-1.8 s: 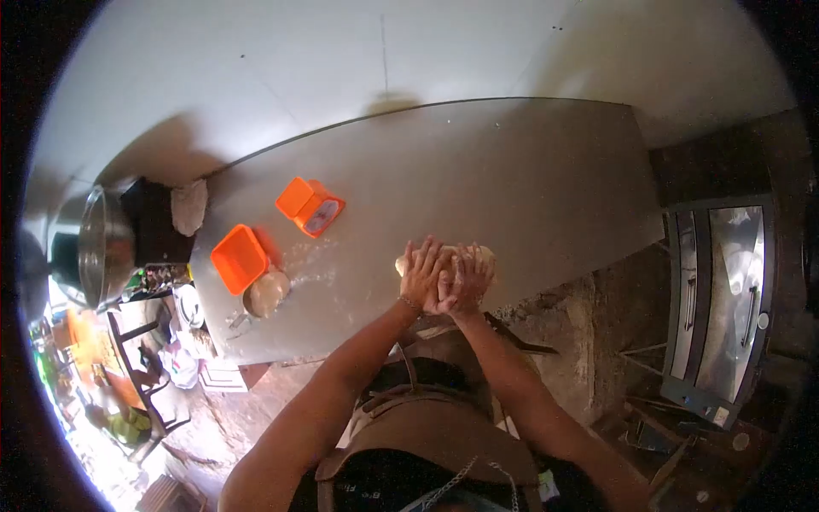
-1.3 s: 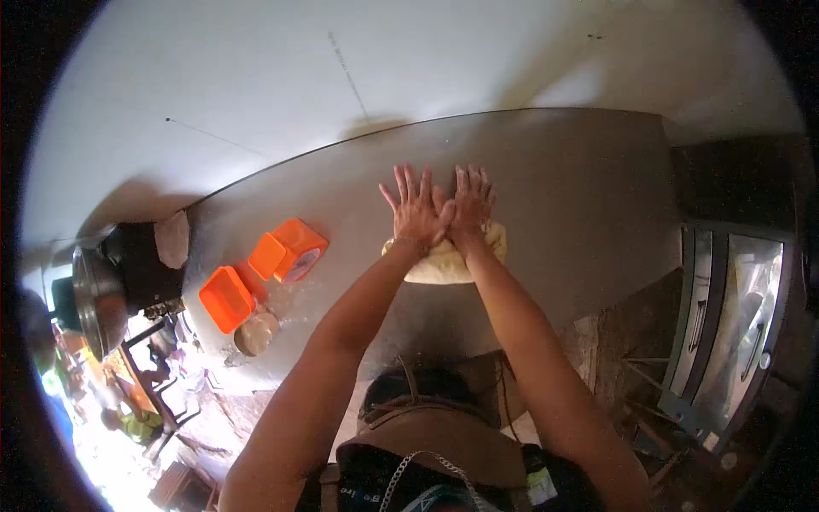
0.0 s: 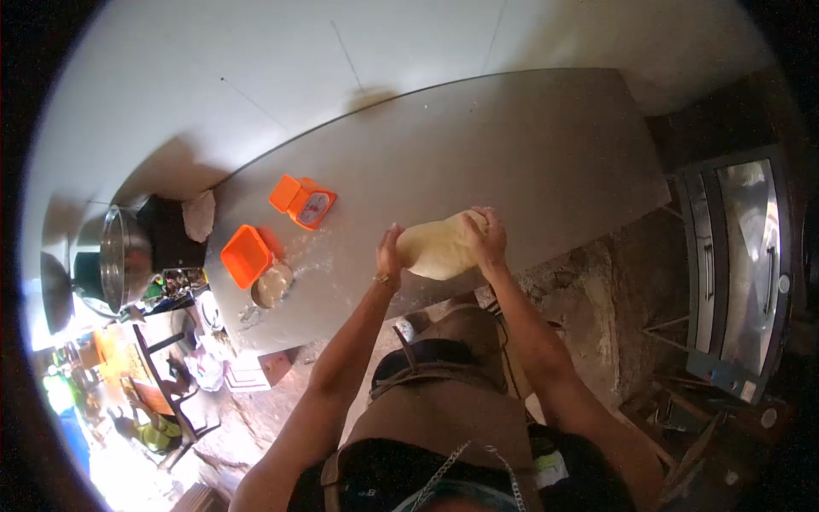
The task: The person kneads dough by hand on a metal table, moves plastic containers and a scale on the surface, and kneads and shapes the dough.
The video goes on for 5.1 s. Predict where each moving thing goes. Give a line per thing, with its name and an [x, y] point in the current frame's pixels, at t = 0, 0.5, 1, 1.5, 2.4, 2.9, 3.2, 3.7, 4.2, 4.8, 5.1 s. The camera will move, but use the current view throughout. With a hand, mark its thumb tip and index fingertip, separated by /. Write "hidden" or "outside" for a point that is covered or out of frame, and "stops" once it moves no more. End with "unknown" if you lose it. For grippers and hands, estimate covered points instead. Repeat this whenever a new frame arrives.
pale yellow dough: [442, 246] [422, 233] [442, 193] [453, 156] [461, 219] [454, 174] [452, 209] [434, 232] [389, 219] [400, 200] [410, 248]
left hand: [395, 222]/[406, 232] [421, 243]/[415, 212] [440, 184]/[410, 157] [453, 114]/[422, 103] [450, 205]/[436, 176] [450, 112]/[428, 99] [461, 194]/[449, 165] [426, 248]/[415, 220] [393, 232]/[385, 204] [398, 161]/[378, 161] [390, 245]/[385, 225]
right hand: [463, 216]/[470, 213] [410, 232]/[417, 203] [414, 182]/[420, 148] [434, 118]/[444, 102] [440, 214]/[446, 191] [448, 127]/[461, 112] [441, 202]/[455, 175] [463, 216]/[467, 204] [383, 231]/[381, 207] [394, 164]/[397, 157] [412, 243]/[422, 227]

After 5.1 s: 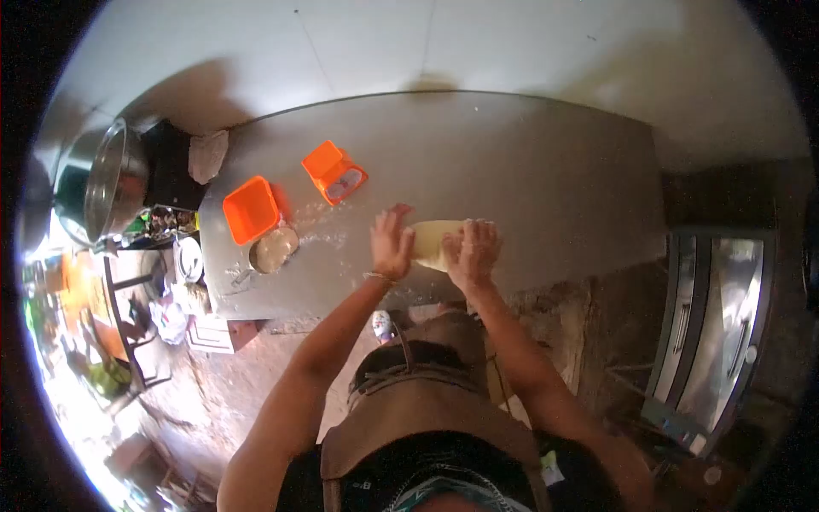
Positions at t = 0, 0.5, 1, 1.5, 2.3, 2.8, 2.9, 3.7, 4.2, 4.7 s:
pale yellow dough: [443, 244] [474, 231] [476, 200] [464, 256] [473, 224] [473, 239] [473, 247] [445, 269] [456, 227] [447, 245]
left hand: [426, 236]/[421, 215] [477, 218]/[466, 185] [482, 136]/[465, 118] [467, 277]/[462, 236] [485, 206]/[480, 172] [481, 226]/[474, 194] [469, 253]/[466, 221] [453, 257]/[449, 232] [481, 181]/[466, 150] [471, 209]/[464, 190]
right hand: [445, 240]/[458, 226] [463, 205]/[472, 192] [473, 142]/[485, 121] [454, 264]/[463, 245] [473, 196]/[488, 177] [473, 220]/[486, 203] [486, 241]/[491, 223] [448, 267]/[463, 251] [474, 185]/[487, 172] [465, 215]/[472, 202]

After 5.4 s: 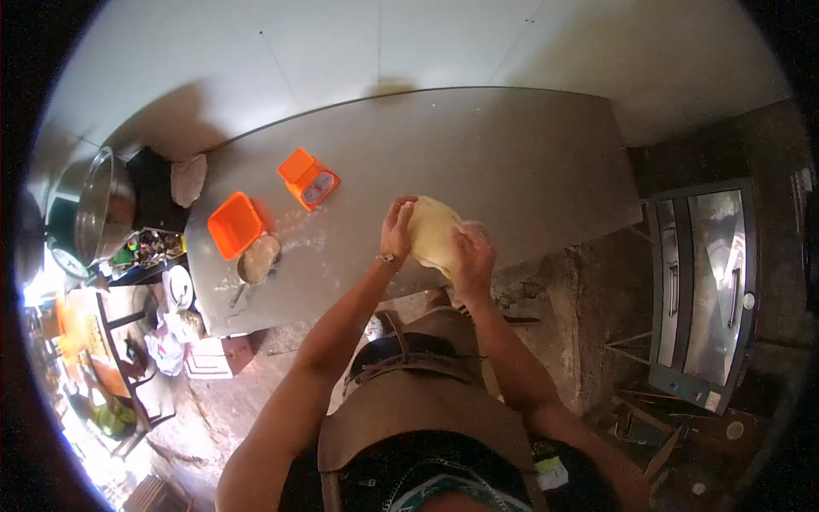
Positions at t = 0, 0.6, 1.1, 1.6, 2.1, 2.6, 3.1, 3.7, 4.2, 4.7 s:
pale yellow dough: [434, 236] [438, 210] [442, 177] [444, 196] [444, 222] [448, 185] [448, 194] [445, 209] [446, 184] [446, 188]
left hand: [405, 204]/[413, 202] [432, 210]/[424, 184] [446, 131]/[428, 118] [449, 201]/[434, 175] [444, 221]/[439, 209] [456, 155]/[441, 139] [454, 159]/[439, 138] [444, 209]/[438, 186] [448, 177]/[432, 155] [448, 177]/[430, 155]
right hand: [452, 228]/[452, 225] [412, 215]/[422, 185] [434, 140]/[439, 133] [435, 192]/[447, 171] [442, 216]/[449, 208] [444, 152]/[453, 140] [449, 151]/[464, 135] [481, 194]/[457, 204] [461, 147]/[453, 177] [438, 158]/[452, 146]

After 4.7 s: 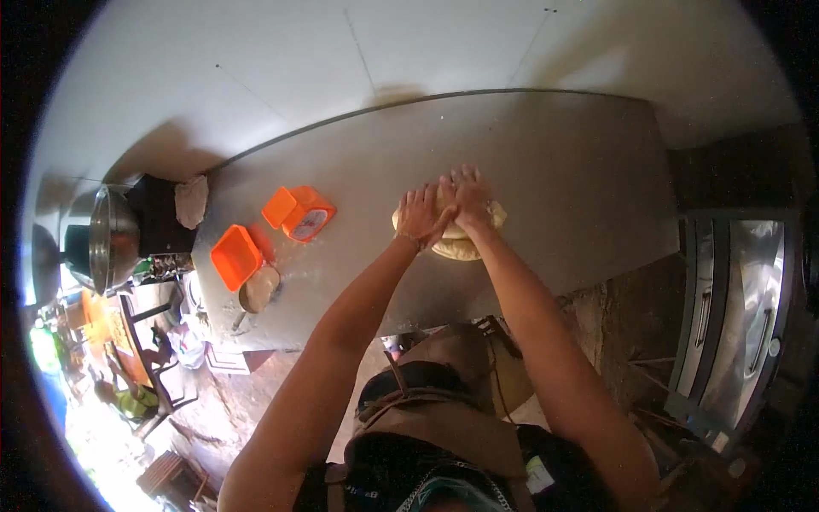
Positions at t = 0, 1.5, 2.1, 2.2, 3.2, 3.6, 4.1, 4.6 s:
pale yellow dough: [450, 221] [464, 215] [435, 290] [413, 300] [395, 205] [400, 232] [374, 289] [374, 293]
left hand: [451, 210]/[432, 182] [478, 178]/[461, 152] [447, 328]/[445, 288] [429, 331]/[419, 289] [396, 160]/[374, 145] [405, 189]/[390, 171] outside outside
right hand: [442, 186]/[460, 169] [472, 172]/[489, 154] [495, 270]/[493, 255] [459, 291]/[457, 273] [396, 154]/[409, 138] [393, 171]/[403, 156] [399, 278]/[409, 252] [401, 285]/[411, 257]

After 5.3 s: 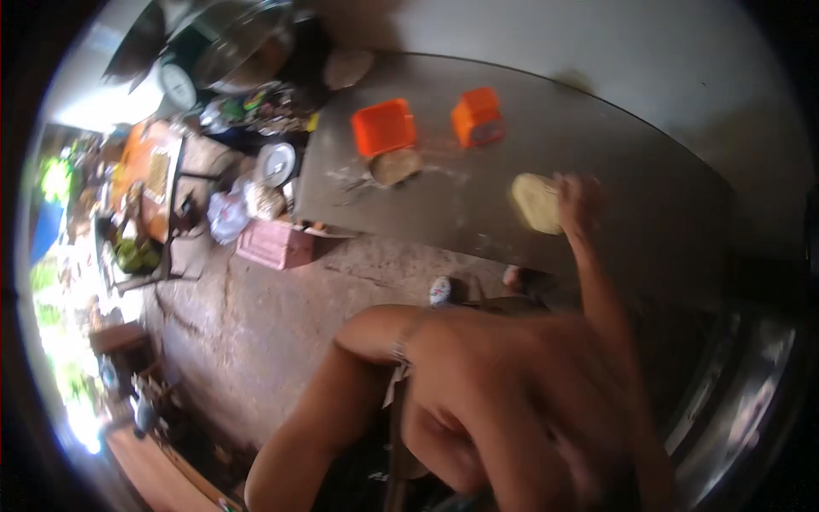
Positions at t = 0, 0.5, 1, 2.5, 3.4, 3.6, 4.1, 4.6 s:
pale yellow dough: [541, 202] [598, 220] [618, 213] [616, 212] [625, 208] [613, 232] [583, 205] [575, 160]
left hand: [499, 473]/[532, 460] [536, 201]/[538, 191] [602, 239]/[601, 205] [601, 238]/[607, 211] [611, 230]/[615, 196] [586, 264]/[594, 234] [570, 233]/[566, 202] [592, 163]/[579, 139]
right hand: [555, 180]/[565, 178] [526, 205]/[536, 200] [586, 222]/[599, 211] [602, 223]/[610, 215] [607, 215]/[622, 208] [625, 247]/[629, 241] [581, 226]/[579, 217] [585, 156]/[589, 151]

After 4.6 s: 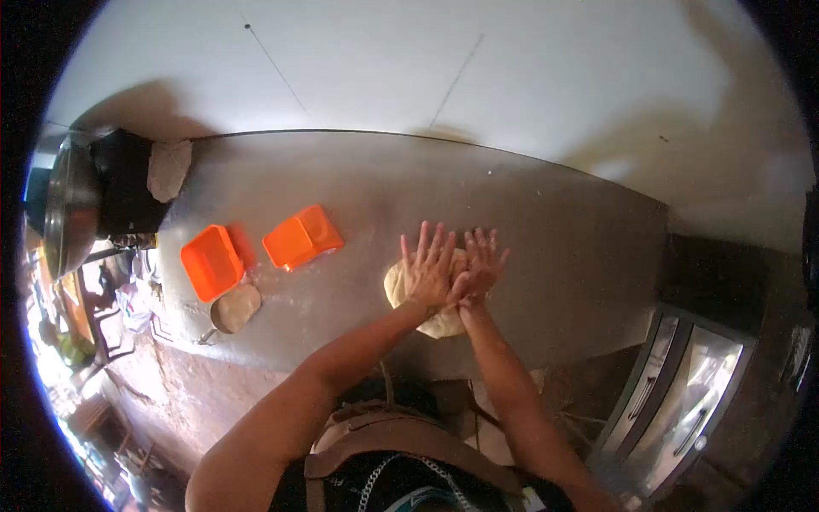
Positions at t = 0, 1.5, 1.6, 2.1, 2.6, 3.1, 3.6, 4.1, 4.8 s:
pale yellow dough: [430, 294] [432, 290] [446, 274] [444, 290] [431, 347] [457, 281] [463, 278] [447, 365] [355, 369]
left hand: [464, 271]/[448, 232] [475, 288]/[468, 240] [486, 255]/[473, 210] [481, 283]/[464, 240] [437, 362]/[435, 327] [488, 262]/[484, 227] [489, 232]/[478, 196] [431, 397]/[427, 363] [354, 410]/[344, 359]
right hand: [458, 252]/[468, 234] [464, 267]/[479, 247] [476, 238]/[490, 221] [465, 267]/[488, 247] [436, 354]/[454, 336] [478, 246]/[494, 230] [483, 223]/[507, 203] [501, 353]/[515, 336] [340, 376]/[351, 352]

